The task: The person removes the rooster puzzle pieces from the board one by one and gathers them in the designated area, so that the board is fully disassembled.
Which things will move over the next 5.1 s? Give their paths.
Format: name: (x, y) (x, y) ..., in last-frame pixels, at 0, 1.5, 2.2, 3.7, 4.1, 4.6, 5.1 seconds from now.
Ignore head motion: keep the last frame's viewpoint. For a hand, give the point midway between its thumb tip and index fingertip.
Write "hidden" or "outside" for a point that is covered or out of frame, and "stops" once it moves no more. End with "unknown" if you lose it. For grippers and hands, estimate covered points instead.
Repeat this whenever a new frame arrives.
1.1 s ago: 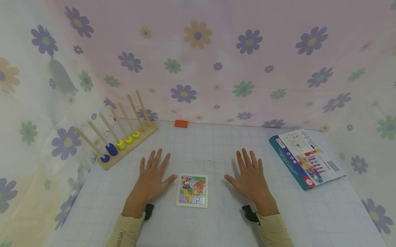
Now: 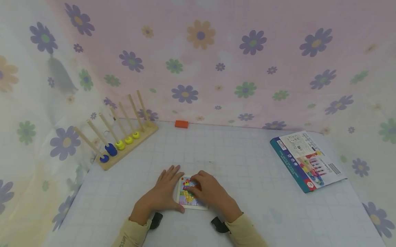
puzzle piece with rooster head: (186, 183) (186, 182) (186, 182) (185, 182) (195, 150) (198, 141) (199, 142)
right hand: (193, 186) (188, 186) (187, 185) (188, 182) (199, 151) (202, 140) (203, 145)

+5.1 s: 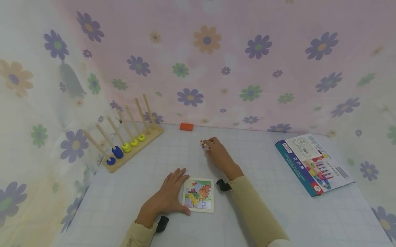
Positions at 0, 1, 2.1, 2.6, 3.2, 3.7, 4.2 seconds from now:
puzzle piece with blue sky: (199, 185) (199, 185) (199, 185) (198, 184) (213, 147) (212, 143) (212, 143)
right hand: (207, 148) (203, 188) (202, 187) (202, 187) (218, 149) (218, 143) (218, 144)

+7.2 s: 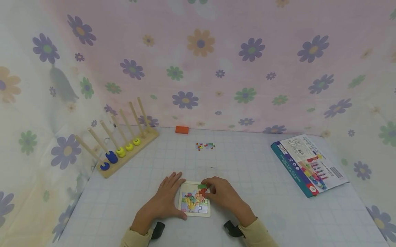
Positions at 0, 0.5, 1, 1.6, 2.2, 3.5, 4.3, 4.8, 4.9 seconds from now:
green and red corner puzzle piece: (202, 189) (202, 189) (204, 186) (221, 149) stops
right hand: (206, 191) (206, 190) (209, 183) (226, 149) (225, 146) (197, 190) (189, 201) stops

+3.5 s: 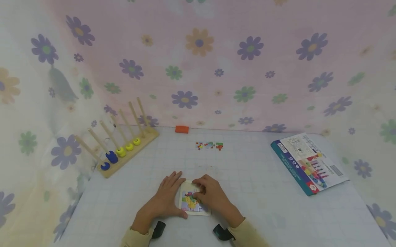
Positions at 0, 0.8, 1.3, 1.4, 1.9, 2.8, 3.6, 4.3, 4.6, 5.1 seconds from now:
right hand: (197, 189) (190, 200) (190, 201) (190, 201) (190, 201) (189, 200) (189, 200) (189, 200) (189, 200) (190, 196)

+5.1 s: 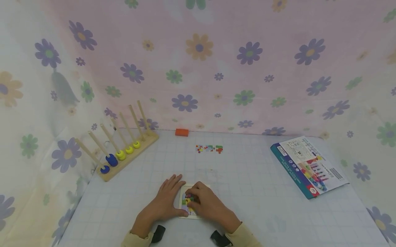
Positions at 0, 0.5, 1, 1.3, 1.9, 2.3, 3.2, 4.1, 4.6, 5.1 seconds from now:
green and yellow edge puzzle piece: (187, 200) (201, 163) (201, 159) stops
multicolored puzzle piece with rooster body: hidden (195, 200) (195, 200) (195, 200) (195, 200) (195, 200) (195, 200) (195, 200) (196, 199) (205, 181)
right hand: (190, 199) (204, 164) (205, 158) (205, 160) (207, 163) (199, 192) (198, 202) (198, 201) (199, 200) (209, 181)

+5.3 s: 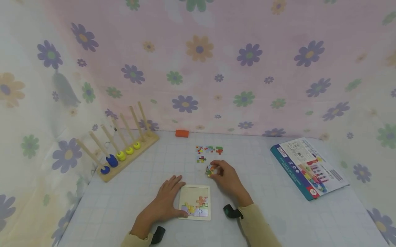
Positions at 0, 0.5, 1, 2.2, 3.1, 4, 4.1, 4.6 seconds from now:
multicolored puzzle piece with rooster body: (210, 172) (212, 160) stops
right hand: (214, 171) (216, 159) (216, 158) (218, 167) (203, 207) (204, 206) stops

